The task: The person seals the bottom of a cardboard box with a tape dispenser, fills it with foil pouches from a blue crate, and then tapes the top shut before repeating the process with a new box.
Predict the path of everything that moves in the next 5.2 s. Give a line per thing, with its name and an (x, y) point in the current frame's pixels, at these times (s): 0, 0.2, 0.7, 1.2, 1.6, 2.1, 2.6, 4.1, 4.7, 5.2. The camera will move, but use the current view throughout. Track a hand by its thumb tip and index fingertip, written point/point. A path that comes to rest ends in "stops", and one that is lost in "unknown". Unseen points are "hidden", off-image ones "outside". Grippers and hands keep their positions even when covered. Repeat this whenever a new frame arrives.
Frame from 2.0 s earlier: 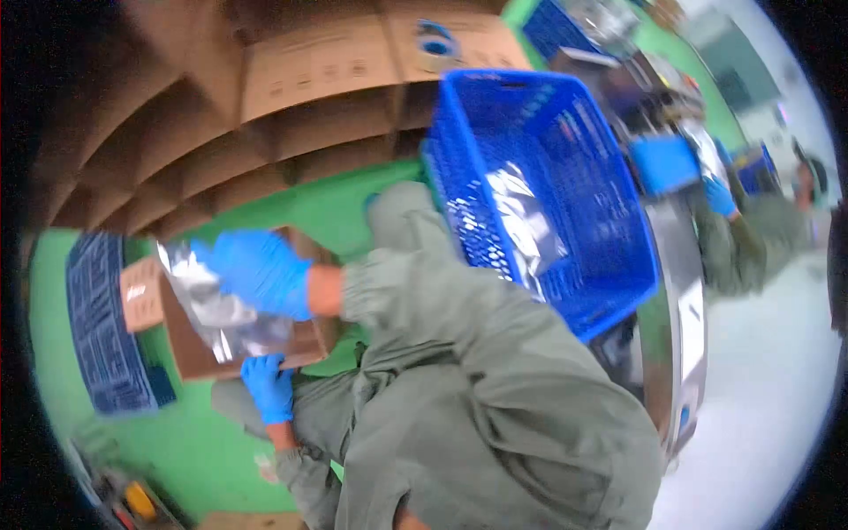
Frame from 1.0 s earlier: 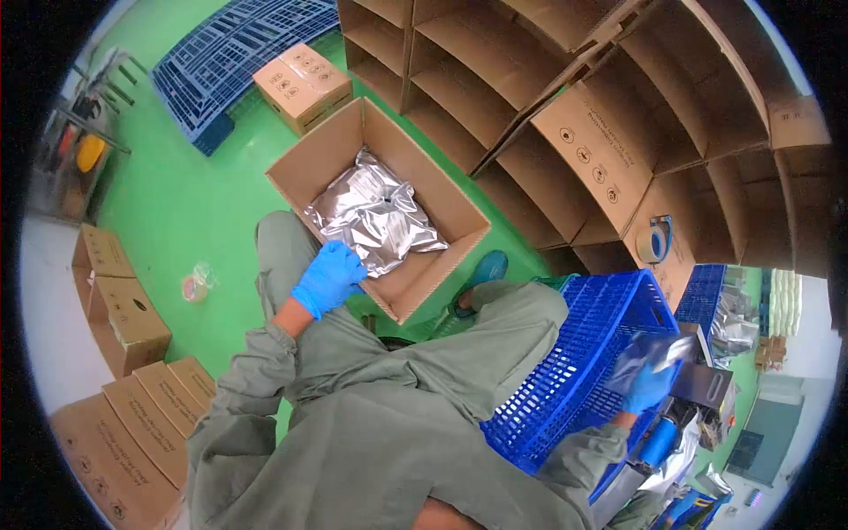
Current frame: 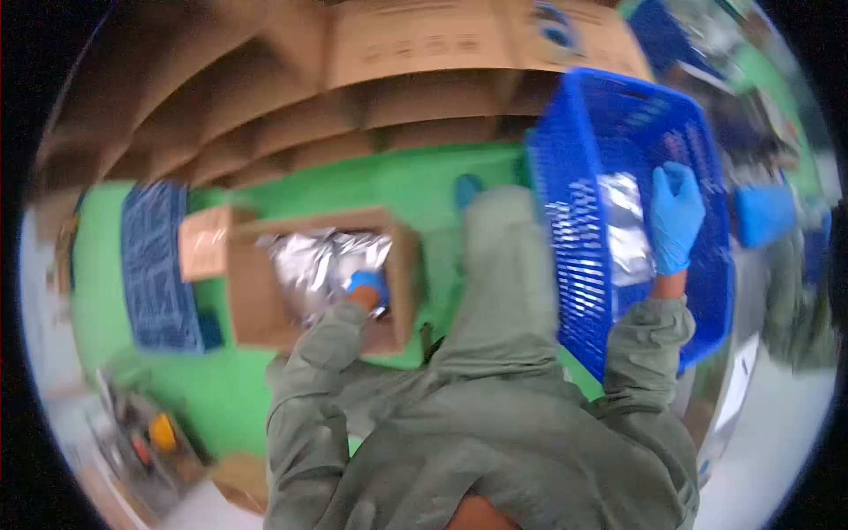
cardboard box: (318, 281) (318, 281) (318, 281) (318, 281) (318, 281) (318, 281) (318, 281) (319, 325) (327, 287) (327, 287)
silver foil pouch: (360, 265) (339, 275) (349, 279) (385, 258) (385, 267) (354, 301) hidden hidden hidden hidden
silver foil pouch: (625, 228) (625, 228) (617, 211) (639, 226) (654, 193) (248, 207) (358, 279) (373, 279) stops
silver foil pouch: hidden hidden hidden hidden hidden hidden hidden (237, 300) (309, 281) (314, 272)
left hand: (388, 293)/(379, 293) (389, 298)/(382, 300) (384, 310)/(378, 312) (405, 272)/(398, 270) (426, 312)/(422, 309) (347, 350)/(342, 345) (373, 304)/(359, 258) (393, 349)/(374, 333) (330, 278)/(309, 239) (332, 252)/(295, 226)
right hand: (655, 174)/(661, 172) (663, 271)/(666, 279) (632, 246)/(620, 245) (650, 218)/(650, 223) (690, 197)/(702, 179) (365, 175)/(330, 92) (481, 201)/(474, 181) (250, 263)/(240, 222) (654, 217)/(663, 217) (608, 302)/(605, 298)

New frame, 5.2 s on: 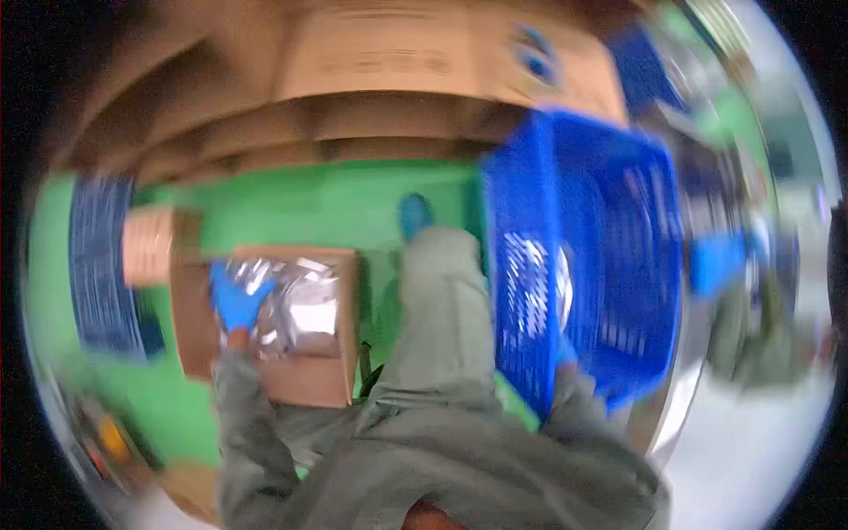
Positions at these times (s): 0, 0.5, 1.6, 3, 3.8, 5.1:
silver foil pouch: (254, 305) (235, 307) hidden hidden hidden hidden
silver foil pouch: (563, 289) (604, 256) (238, 311) hidden hidden hidden
left hand: (272, 284)/(234, 254) (267, 284)/(216, 262) (338, 329)/(307, 269) (303, 346)/(249, 325) (285, 384)/(259, 341) (287, 335)/(268, 311)
right hand: (550, 330)/(548, 325) (606, 247)/(626, 235) (308, 277)/(313, 252) (215, 319)/(191, 291) (285, 323)/(271, 288) (187, 197)/(189, 196)

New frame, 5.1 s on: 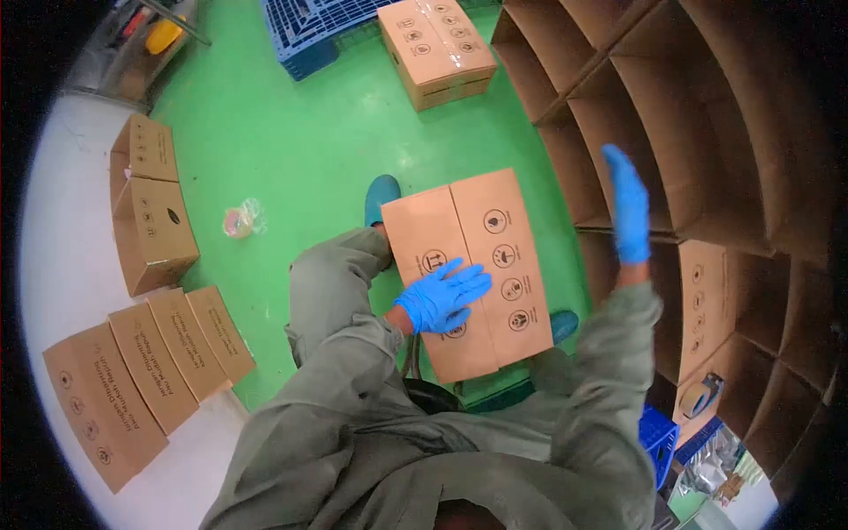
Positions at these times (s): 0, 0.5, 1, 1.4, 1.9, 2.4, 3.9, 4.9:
cardboard box: (466, 274) (509, 290) (479, 300) (469, 301) (458, 297) (454, 304) (506, 329) (506, 330)
blue tape dispenser: (700, 396) (700, 396) (699, 401) (717, 387) (499, 337) (491, 333) (507, 396) (549, 362)
left hand: (466, 311)/(487, 283) (466, 312)/(485, 285) (467, 307)/(487, 287) (466, 307)/(486, 286) (468, 302)/(485, 282) (497, 293)/(490, 299) (535, 321)/(549, 287) (504, 357)/(511, 342)
right hand: (612, 171)/(601, 160) (555, 239)/(549, 242) (707, 387)/(718, 378) (704, 389)/(725, 383) (478, 354)/(520, 328) (472, 349)/(512, 321) (500, 407)/(515, 385) (538, 367)/(553, 366)

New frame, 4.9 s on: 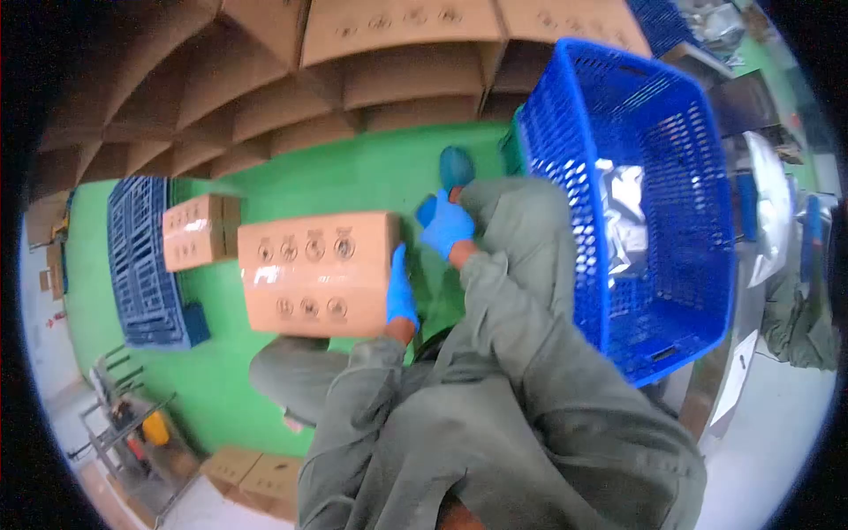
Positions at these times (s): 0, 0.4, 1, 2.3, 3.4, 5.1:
cardboard box: (321, 274) (323, 274) (309, 275) (174, 234) (166, 236) (166, 236)
blue tape dispenser: (432, 209) outside stops
left hand: (403, 261)/(401, 245) (429, 299)/(428, 281) (245, 254)/(254, 275) (192, 227)/(160, 221) (198, 226)/(170, 215) (300, 346)/(294, 344)
right hand: (427, 225)/(440, 204) (545, 7)/outside (428, 188)/(435, 188) (296, 241)/(300, 214) (295, 238)/(300, 215) (680, 192)/(674, 194)

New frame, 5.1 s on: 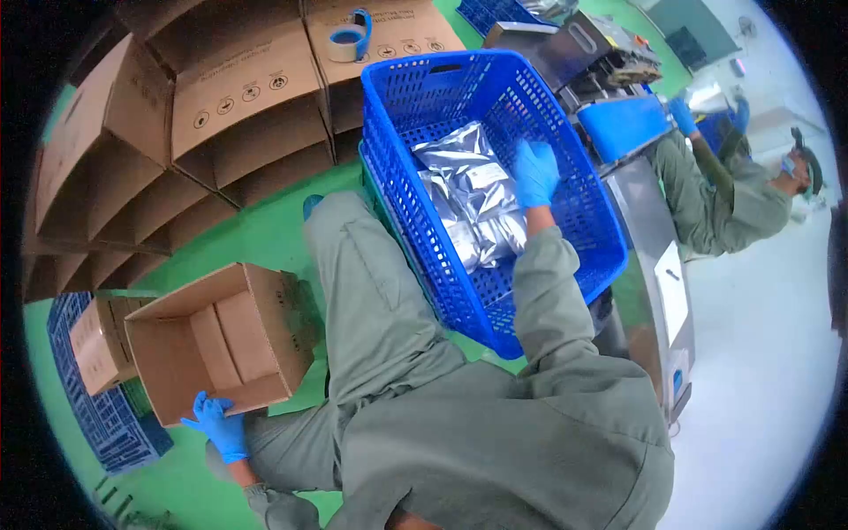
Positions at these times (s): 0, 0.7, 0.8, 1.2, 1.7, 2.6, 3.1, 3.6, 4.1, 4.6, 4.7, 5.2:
cardboard box: (219, 344) (200, 347) (203, 348) (204, 351) (213, 351) (207, 343) (200, 343) (216, 350) (218, 344) (218, 344) (218, 344) (205, 337)
silver foil pouch: (466, 170) (477, 132) (458, 99) (158, 169) (208, 342) stops
silver foil pouch: hidden hidden hidden hidden (419, 239) (514, 183) (109, 223) (242, 331) (247, 337) (255, 321) (247, 329) (245, 320)
silver foil pouch: hidden hidden hidden hidden hidden hidden hidden hidden (481, 206) (504, 201) (510, 198) (350, 49)
left hand: (237, 409)/(230, 407) (255, 392)/(251, 394) (259, 394)/(253, 395) (268, 397)/(250, 396) (262, 406)/(250, 399) (261, 394)/(244, 392) (260, 390)/(244, 389) (265, 402)/(252, 396) (247, 323)/(225, 283) (258, 320)/(236, 288) (249, 330)/(222, 301) (302, 362)/(277, 348)
right hand: (510, 150)/(508, 156) (461, 114)/(459, 112) (447, 82)/(467, 53) (126, 214)/(102, 146) (234, 207)/(228, 194) (516, 170)/(521, 168) (180, 184)/(165, 124) (271, 223)/(262, 198) (513, 246)/(510, 253) (523, 205)/(507, 214) (524, 203)/(511, 210) (397, 72)/(451, 14)

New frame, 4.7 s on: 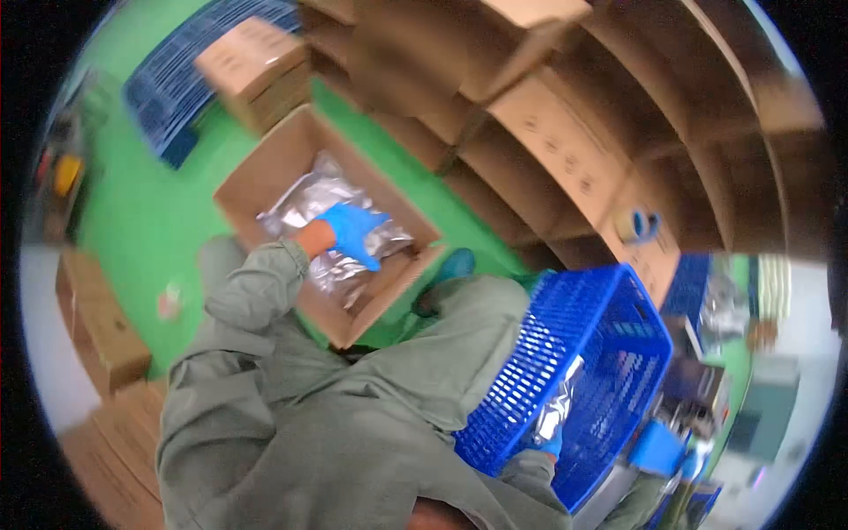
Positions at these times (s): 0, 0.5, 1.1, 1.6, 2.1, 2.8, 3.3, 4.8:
silver foil pouch: (556, 404) (666, 293) (306, 203) stops
silver foil pouch: hidden hidden hidden (539, 391) (578, 400) (365, 200) (359, 250) (362, 252)
silver foil pouch: hidden hidden hidden hidden hidden hidden (562, 387) (354, 128)
left hand: (373, 268)/(383, 221) (376, 338)/(372, 305) (369, 338)/(372, 314) (362, 331)/(367, 303) (367, 335)/(367, 309) (368, 338)/(368, 316) (370, 250)/(390, 209) (375, 350)/(371, 312)
right hand: (561, 418)/(549, 411) (680, 371)/(709, 366) (288, 248)/(304, 234) (548, 426)/(549, 427) (584, 390)/(583, 386) (420, 214)/(418, 154) (597, 348)/(601, 347) (454, 172)/(508, 121)

